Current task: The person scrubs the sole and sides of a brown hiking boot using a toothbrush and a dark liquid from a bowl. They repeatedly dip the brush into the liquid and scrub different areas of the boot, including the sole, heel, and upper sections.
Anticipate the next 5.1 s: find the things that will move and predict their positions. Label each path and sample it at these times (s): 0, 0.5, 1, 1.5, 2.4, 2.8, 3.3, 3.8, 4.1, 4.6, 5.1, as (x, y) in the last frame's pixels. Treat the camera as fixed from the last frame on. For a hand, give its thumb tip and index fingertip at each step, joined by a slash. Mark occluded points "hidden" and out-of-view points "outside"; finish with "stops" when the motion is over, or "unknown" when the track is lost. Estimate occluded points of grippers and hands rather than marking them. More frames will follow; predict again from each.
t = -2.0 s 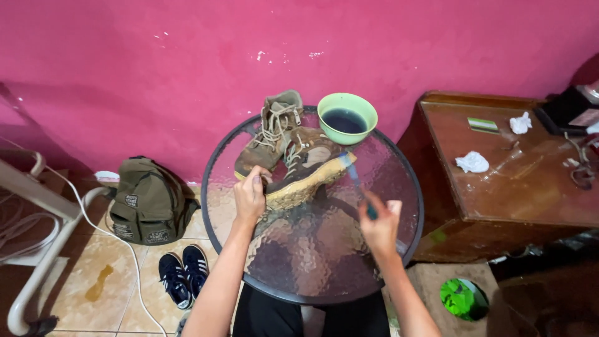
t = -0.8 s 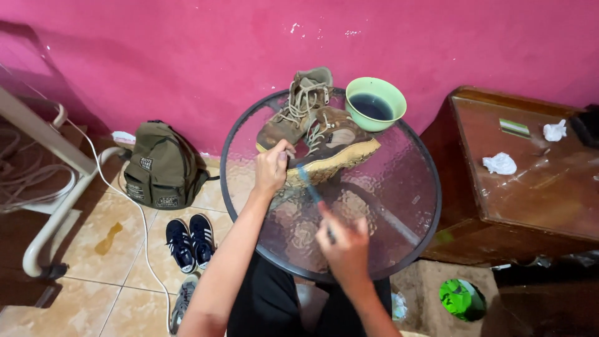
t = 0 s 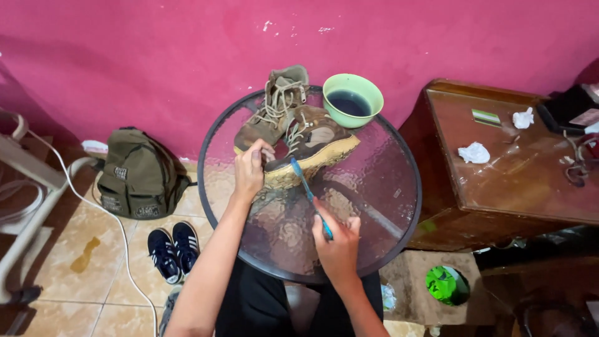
blue toothbrush: (310, 195) (343, 176) (359, 169) (362, 165) (354, 171) (334, 178) (300, 193) (306, 191) (368, 158) (366, 162) (363, 164)
left hand: (256, 148)/(272, 154) (273, 155)/(280, 154) (271, 154)/(280, 156) (272, 155)/(280, 156) (271, 153)/(278, 159) (271, 153)/(278, 158) (263, 152)/(277, 157) stops
right hand: (319, 217)/(314, 201) (348, 197)/(349, 185) (361, 189)/(360, 171) (357, 188)/(358, 170) (354, 194)/(357, 173) (336, 209)/(339, 181) (310, 222)/(305, 201) (319, 220)/(314, 199) (369, 176)/(368, 160) (364, 183)/(364, 163) (362, 187)/(364, 163)

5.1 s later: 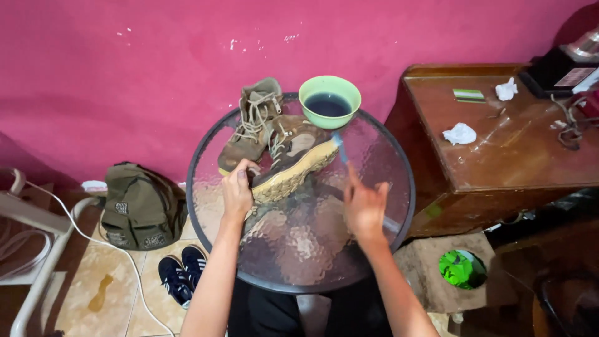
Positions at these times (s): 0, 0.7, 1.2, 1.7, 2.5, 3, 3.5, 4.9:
blue toothbrush: (345, 163) (343, 170) (348, 169) (333, 174) (311, 194) (278, 209) (279, 211) (336, 175)
right hand: (348, 186)/(346, 163) (347, 194)/(349, 179) (352, 193)/(351, 177) (338, 203)/(338, 188) (325, 214)/(320, 204) (301, 229)/(288, 216) (294, 235)/(286, 218) (341, 193)/(342, 180)

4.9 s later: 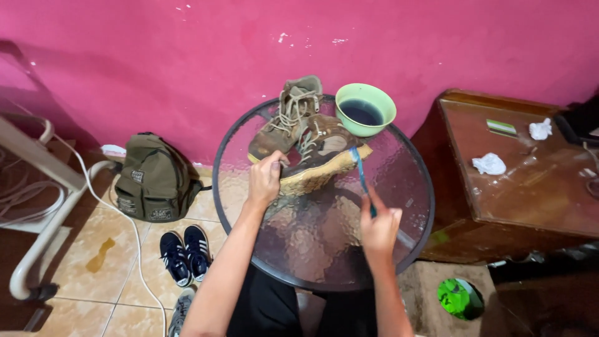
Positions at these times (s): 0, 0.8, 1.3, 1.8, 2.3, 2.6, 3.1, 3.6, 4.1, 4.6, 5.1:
blue toothbrush: (363, 181) (316, 200) (377, 163) (296, 209) (378, 167) (367, 184) (317, 196) (379, 167) (302, 201) (376, 166) (342, 185)
right hand: (365, 199)/(368, 187) (323, 227)/(321, 207) (373, 177)/(375, 164) (303, 239)/(301, 220) (378, 180)/(383, 166) (367, 205)/(371, 190) (326, 226)/(323, 208) (377, 184)/(379, 171) (309, 229)/(308, 208) (374, 183)/(375, 166) (346, 214)/(348, 198)

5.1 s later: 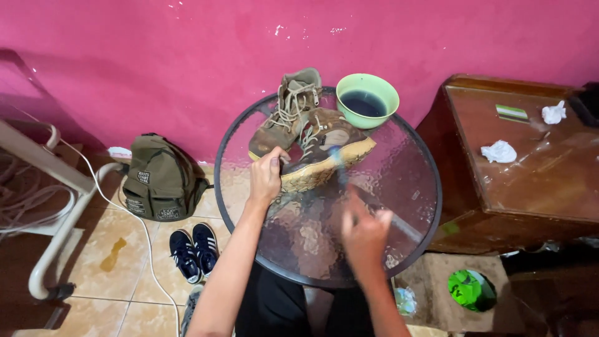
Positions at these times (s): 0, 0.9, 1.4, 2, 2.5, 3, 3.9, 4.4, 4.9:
blue toothbrush: (344, 180) (381, 157) (314, 197) (332, 192) (306, 204) (347, 181) (383, 177) (388, 174) (396, 174)
brown hiking boot: (325, 150) (325, 149) (326, 150) (324, 149) (321, 148) (321, 150) (337, 142) (327, 144) (332, 137)
left hand: (275, 157)/(288, 160) (275, 157)/(289, 159) (275, 158)/(288, 161) (276, 157)/(289, 160) (274, 159)/(287, 162) (275, 157)/(286, 160) (354, 174)/(331, 135) (363, 140)/(364, 127) (364, 150)/(382, 125)
right hand: (349, 209)/(350, 193) (382, 173)/(383, 160) (323, 226)/(320, 205) (334, 219)/(335, 197) (312, 228)/(309, 210) (353, 207)/(355, 207) (385, 194)/(387, 180) (392, 190)/(395, 176) (399, 190)/(400, 178)

